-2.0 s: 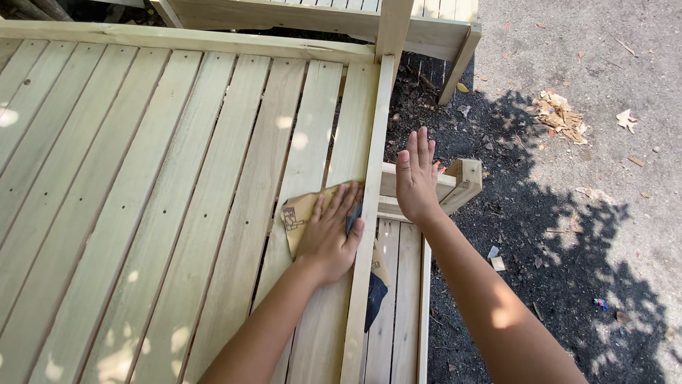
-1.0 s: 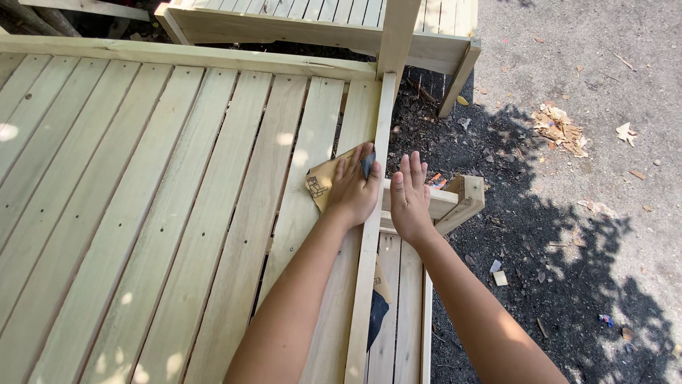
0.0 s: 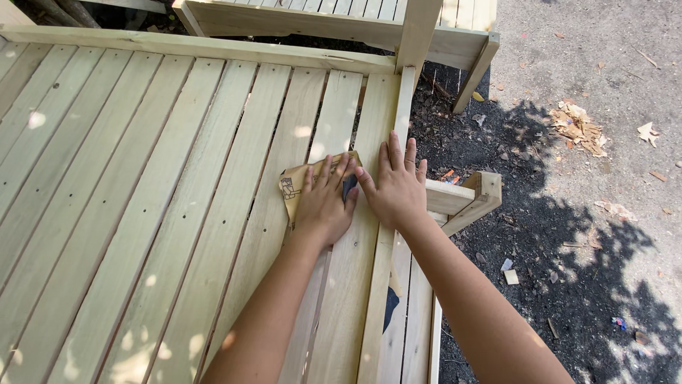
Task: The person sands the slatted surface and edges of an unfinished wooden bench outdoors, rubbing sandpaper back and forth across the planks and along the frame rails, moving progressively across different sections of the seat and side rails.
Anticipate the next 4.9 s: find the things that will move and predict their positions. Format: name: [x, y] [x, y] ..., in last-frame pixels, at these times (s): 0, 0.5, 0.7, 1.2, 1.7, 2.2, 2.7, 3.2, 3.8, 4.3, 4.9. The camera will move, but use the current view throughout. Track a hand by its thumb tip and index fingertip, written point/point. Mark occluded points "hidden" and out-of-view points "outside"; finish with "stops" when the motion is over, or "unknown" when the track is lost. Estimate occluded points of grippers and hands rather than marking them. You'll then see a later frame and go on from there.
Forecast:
folded tan sandpaper sheet: [315, 187] [318, 148] [320, 156] [313, 154] [289, 226] [318, 128] [317, 132] [323, 161] [312, 178] [310, 164] [319, 162]
left hand: [356, 189]/[352, 159] [362, 146]/[353, 117] [365, 155]/[358, 127] [361, 154]/[354, 123] [340, 232]/[335, 195] [363, 124]/[358, 100] [364, 129]/[356, 101] [366, 164]/[361, 133] [356, 178]/[349, 149] [356, 166]/[348, 137] [363, 163]/[357, 132]
right hand: [357, 169]/[388, 141] [356, 172]/[386, 145] [356, 170]/[385, 143] [347, 176]/[373, 142] [344, 181]/[367, 146] [351, 148]/[377, 119] [350, 152]/[373, 123] [358, 145]/[379, 119] [355, 147]/[378, 120] stops

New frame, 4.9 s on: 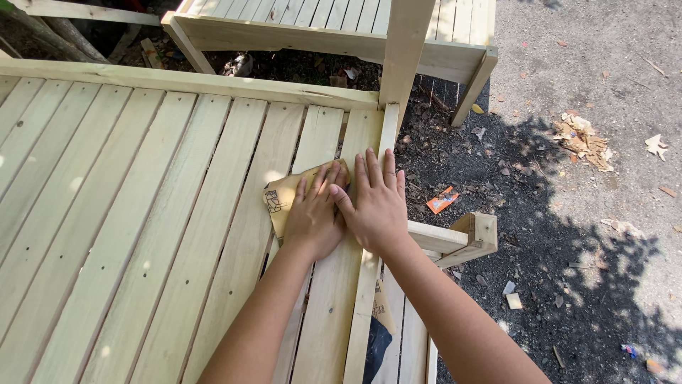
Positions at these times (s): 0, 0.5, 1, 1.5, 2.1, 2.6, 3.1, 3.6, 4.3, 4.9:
folded tan sandpaper sheet: [302, 197] [310, 158] [306, 144] [292, 177] [288, 194] [277, 210] [281, 166] [290, 143] [281, 155] [284, 150]
left hand: [349, 197]/[342, 163] [357, 155]/[350, 124] [352, 140]/[343, 114] [339, 173]/[329, 144] [336, 190]/[321, 160] [330, 206]/[307, 175] [330, 156]/[307, 129] [335, 133]/[316, 108] [325, 148]/[307, 123] [327, 145]/[312, 120]

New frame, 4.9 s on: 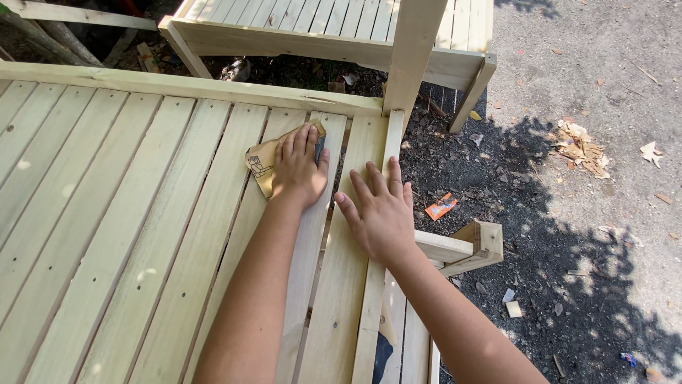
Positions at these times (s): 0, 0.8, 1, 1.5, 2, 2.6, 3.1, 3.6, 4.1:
folded tan sandpaper sheet: [282, 158] [275, 188] [274, 184] [268, 201] [278, 178] [285, 165] [283, 148] [280, 183] [279, 204]
left hand: [326, 153]/[311, 127] [319, 183]/[304, 155] [317, 182]/[304, 153] [314, 197]/[301, 167] [326, 172]/[307, 143] [333, 159]/[313, 131] [329, 137]/[307, 113] [329, 179]/[310, 148] [331, 202]/[312, 170]

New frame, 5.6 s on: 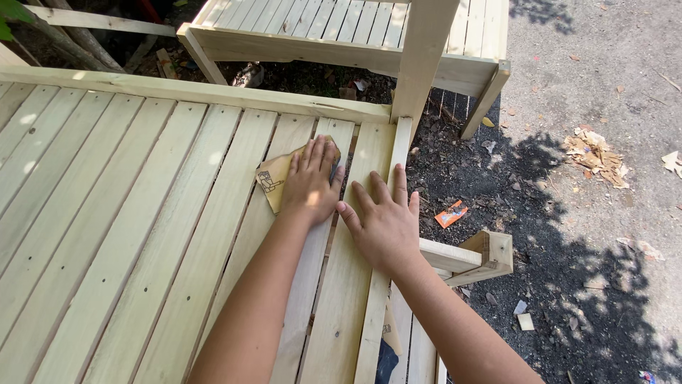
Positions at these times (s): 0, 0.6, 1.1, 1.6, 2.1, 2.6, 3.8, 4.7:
folded tan sandpaper sheet: [295, 173] [293, 200] [291, 218] [297, 192] [304, 156] [300, 190] [297, 212] [316, 155]
left hand: [343, 167]/[330, 138] [341, 200]/[333, 168] [341, 221]/[332, 187] [345, 192]/[338, 160] [351, 150]/[341, 123] [348, 191]/[343, 160] [345, 215]/[339, 182] [362, 155]/[356, 127]
right hand: [340, 206]/[357, 182] [337, 206]/[355, 179] [336, 203]/[356, 175] [340, 204]/[362, 172] stops

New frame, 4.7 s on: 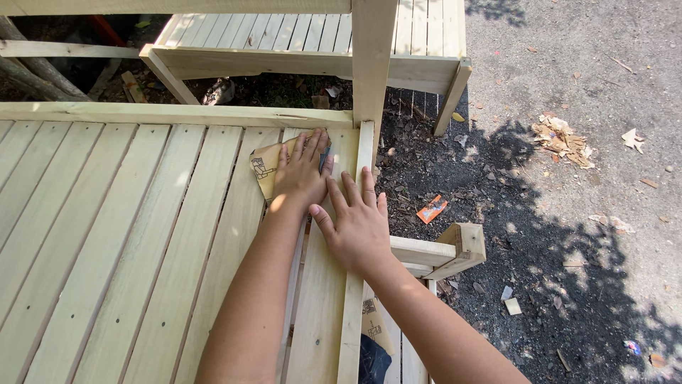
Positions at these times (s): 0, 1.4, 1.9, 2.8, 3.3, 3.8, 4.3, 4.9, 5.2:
folded tan sandpaper sheet: [287, 163] [283, 170] [280, 170] [279, 201] [270, 165] [267, 206] [276, 238] [286, 229] [297, 176]
left hand: [332, 158]/[325, 132] [332, 164]/[320, 139] [327, 161]/[317, 134] [327, 197]/[315, 165] [315, 154]/[303, 130] [318, 202]/[307, 171] [327, 231]/[318, 200] [334, 229]/[327, 192] [347, 181]/[337, 145]

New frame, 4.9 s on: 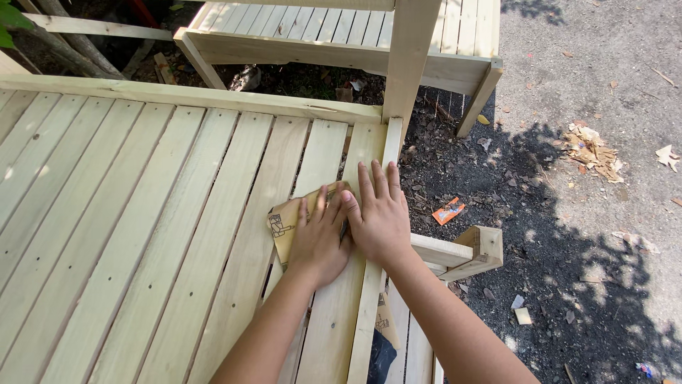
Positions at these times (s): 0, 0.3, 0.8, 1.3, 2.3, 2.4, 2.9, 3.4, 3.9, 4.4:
folded tan sandpaper sheet: [306, 220] [319, 169] [303, 217] [285, 246] [291, 231] [301, 196] [278, 278] [294, 227] [298, 207] [275, 283]
left hand: [353, 224]/[348, 187] [369, 178]/[361, 141] [352, 222]/[346, 187] [337, 247]/[331, 210] [341, 231]/[337, 198] [349, 196]/[345, 168] [332, 281]/[328, 242] [344, 225]/[337, 193] [346, 205]/[343, 176] [328, 283]/[327, 246]
right hand: [344, 194]/[363, 164] [343, 197]/[365, 164] [344, 194]/[373, 162] [346, 186]/[376, 156] [336, 241]/[372, 204] [338, 240]/[374, 204] [335, 239]/[366, 204] [336, 237]/[367, 202] [336, 243]/[361, 207] [335, 238]/[359, 205]

